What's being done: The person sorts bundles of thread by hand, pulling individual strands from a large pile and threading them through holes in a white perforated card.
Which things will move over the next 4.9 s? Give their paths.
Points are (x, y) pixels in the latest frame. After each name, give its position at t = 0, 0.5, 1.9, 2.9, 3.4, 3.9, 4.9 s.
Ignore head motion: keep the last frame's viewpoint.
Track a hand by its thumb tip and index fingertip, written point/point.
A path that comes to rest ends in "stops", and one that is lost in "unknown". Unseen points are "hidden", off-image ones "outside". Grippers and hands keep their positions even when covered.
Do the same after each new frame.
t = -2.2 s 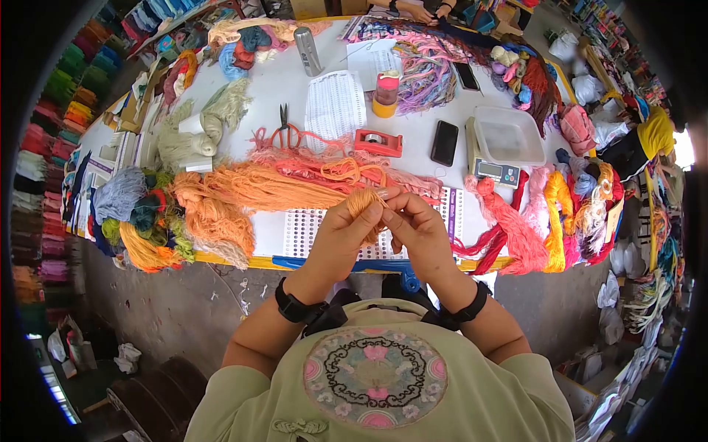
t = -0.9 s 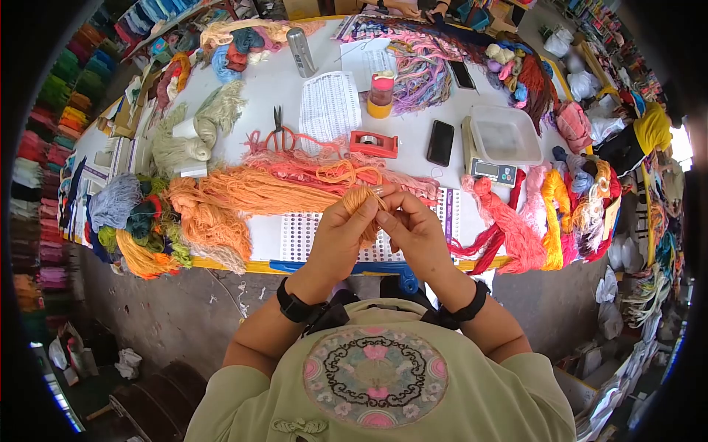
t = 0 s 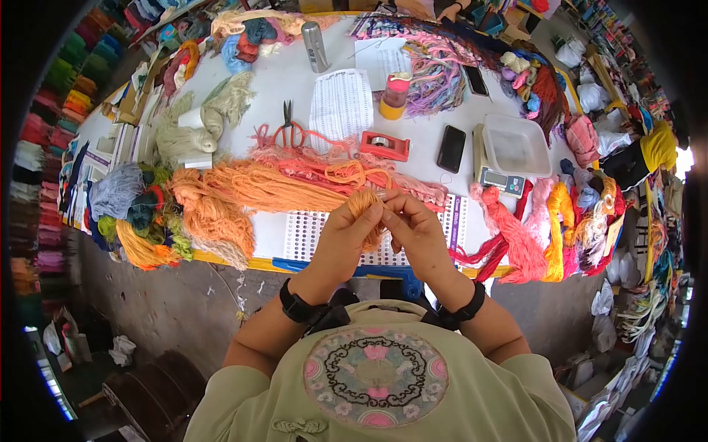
orange thread bundle: (363, 206) (360, 202) (364, 206) (364, 212) (382, 216) (395, 222) (337, 236)
left hand: (375, 206)/(391, 197) (370, 201)/(387, 193) (374, 204)/(391, 195) (378, 212)/(392, 201) (394, 214)/(411, 205) (406, 221)/(423, 214) (340, 224)/(372, 220)
right hand: (385, 212)/(383, 213) (381, 209)/(378, 209) (386, 214)/(384, 214) (388, 218)/(384, 218) (407, 226)/(402, 223) (417, 233)/(414, 230) (362, 248)/(363, 242)

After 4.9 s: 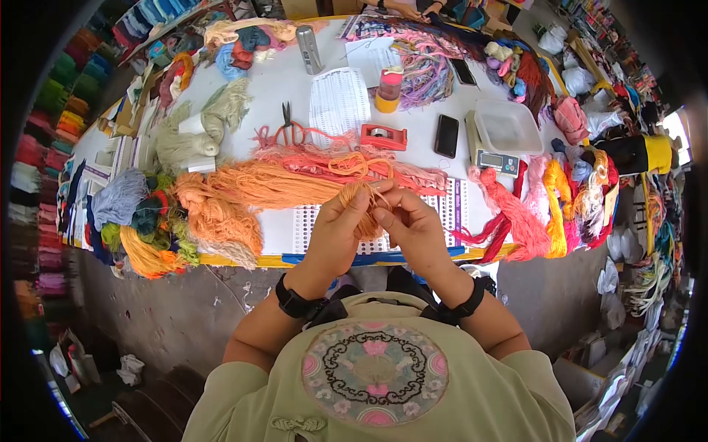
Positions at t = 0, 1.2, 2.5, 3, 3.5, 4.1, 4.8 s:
orange thread bundle: (356, 201) (298, 227) (307, 228) (252, 204) (287, 194) (328, 191) (336, 187)
orange thread strands: hidden (330, 219) (340, 232) (444, 212) (458, 248) (460, 218) (420, 197)
left hand: (359, 188)/(387, 185) (306, 227)/(330, 216) (314, 230)/(333, 223) (221, 200)/(227, 200) (299, 185)/(305, 183) (414, 201)/(411, 205) (400, 190)/(397, 193)
right hand: (381, 211)/(380, 206) (324, 231)/(326, 233) (339, 248)/(338, 255) (533, 199)/(529, 203) (513, 191)/(509, 190) (423, 198)/(424, 196) (423, 198)/(425, 196)

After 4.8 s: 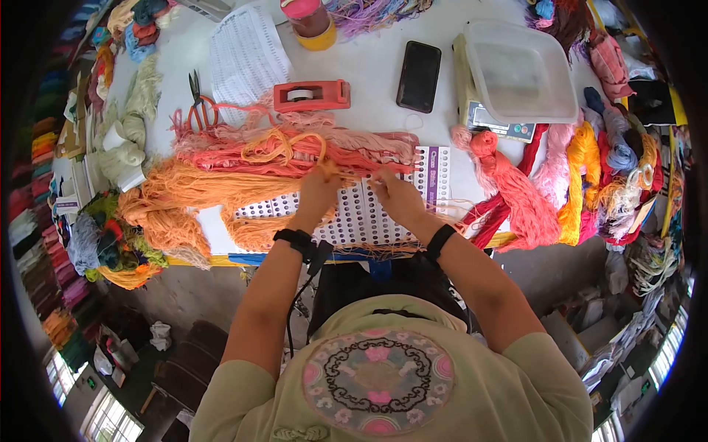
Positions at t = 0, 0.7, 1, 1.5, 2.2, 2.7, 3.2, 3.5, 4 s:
orange thread bundle: (249, 193) (248, 194) (229, 200) (199, 227) (187, 332) (189, 348) (180, 364) (177, 365) (172, 353)
orange thread strands: (371, 182) (360, 185) (324, 186) (311, 192) hidden hidden hidden hidden hidden
left hand: (341, 175)/(338, 177) (354, 187)/(354, 191) (251, 178)/(250, 192) (219, 209)/(245, 201) (164, 348)/(203, 324) (187, 364)/(211, 338) (154, 377)/(186, 360) (156, 378)/(186, 358) (183, 369)/(194, 359)
right hand: (375, 185)/(380, 179) (371, 194)/(378, 185) (372, 192)/(382, 185) (349, 199)/(358, 189) (216, 335)/(214, 326) (208, 359)/(203, 348) (209, 369)/(210, 364) (206, 374)/(208, 371) (206, 369)/(208, 365)

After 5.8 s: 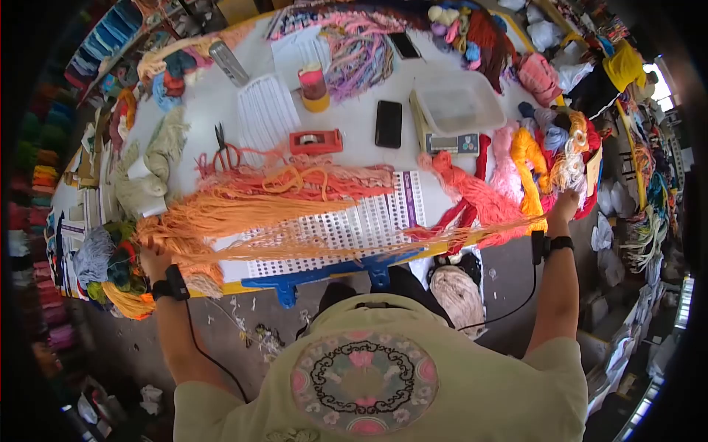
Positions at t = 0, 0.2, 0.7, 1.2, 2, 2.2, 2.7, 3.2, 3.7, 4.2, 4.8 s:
orange thread bundle: (177, 234) (236, 213) (279, 211) (286, 208) (285, 206) (287, 204) (248, 202) (315, 190) (280, 226) (279, 250) (270, 259)
orange thread strands: (437, 236) (412, 237) (423, 210) (421, 209) (378, 202) (364, 200) (338, 197) hidden hidden hidden hidden
left hand: (151, 236)/(156, 236) (255, 195)/(263, 191) (366, 203)/(364, 206) (366, 201)/(363, 207) (377, 206)/(380, 208) (351, 202)/(347, 204) (239, 189)/(246, 192) (306, 180)/(334, 168) (284, 215)/(316, 207) (284, 242)/(313, 224) (267, 249)/(298, 238)
right hand: (564, 187)/(558, 188) (485, 171)/(479, 170) (377, 197)/(378, 196) (375, 199)/(378, 194) (374, 199)/(375, 196) (375, 204)/(379, 197) (374, 205)/(381, 198) (335, 194)/(334, 191) (325, 226)/(319, 227) (309, 249)/(305, 248) (321, 246)/(313, 244)

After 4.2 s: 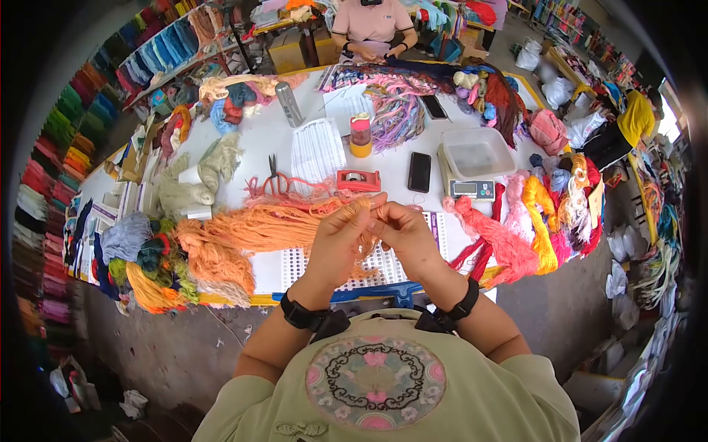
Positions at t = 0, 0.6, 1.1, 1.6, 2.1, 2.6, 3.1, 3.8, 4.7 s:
orange thread bundle: (350, 215) (343, 219) (346, 216) (337, 213) (252, 225) (248, 227) (323, 227) (332, 226) (334, 224)
orange thread strands: hidden (377, 206) (382, 209) (374, 214) (433, 242) (507, 292) (462, 245) (458, 244) (411, 234)
left hand: (358, 204)/(377, 199) (347, 205)/(367, 204) (360, 212)/(375, 205) (344, 196)/(361, 202) (237, 213)/(237, 217) (232, 206)/(239, 202) (400, 228)/(400, 231) (406, 233)/(402, 236) (414, 234)/(416, 235)
right hand: (372, 217)/(367, 219) (382, 213)/(375, 213) (380, 218)/(375, 217) (377, 220)/(372, 229) (516, 213)/(513, 214) (548, 213)/(546, 215) (415, 227)/(417, 226) stops

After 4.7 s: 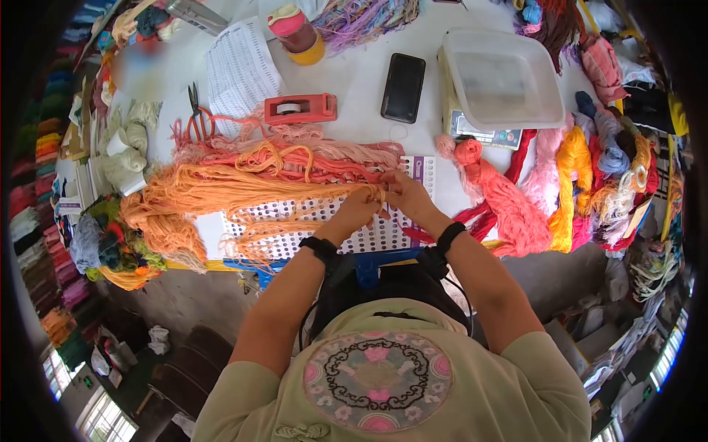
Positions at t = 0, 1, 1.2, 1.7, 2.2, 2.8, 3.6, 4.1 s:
orange thread bundle: (260, 196) (212, 219) (223, 279) (216, 337) (210, 347) (225, 342) (227, 334) (226, 309)
orange thread strands: (378, 199) (321, 192) hidden hidden hidden hidden hidden hidden
left hand: (382, 202)/(385, 199) (226, 208)/(253, 198) (213, 271)/(258, 241) (206, 357)/(250, 337) (194, 374)/(240, 355) (221, 352)/(264, 329) (221, 344)/(261, 324) (225, 314)/(261, 305)
right hand: (381, 194)/(383, 181) (362, 203)/(370, 191) (295, 264)/(299, 251) (249, 344)/(247, 332) (242, 346)/(242, 338) (251, 356)/(254, 350) (259, 339)/(257, 333) (255, 319)/(252, 313)

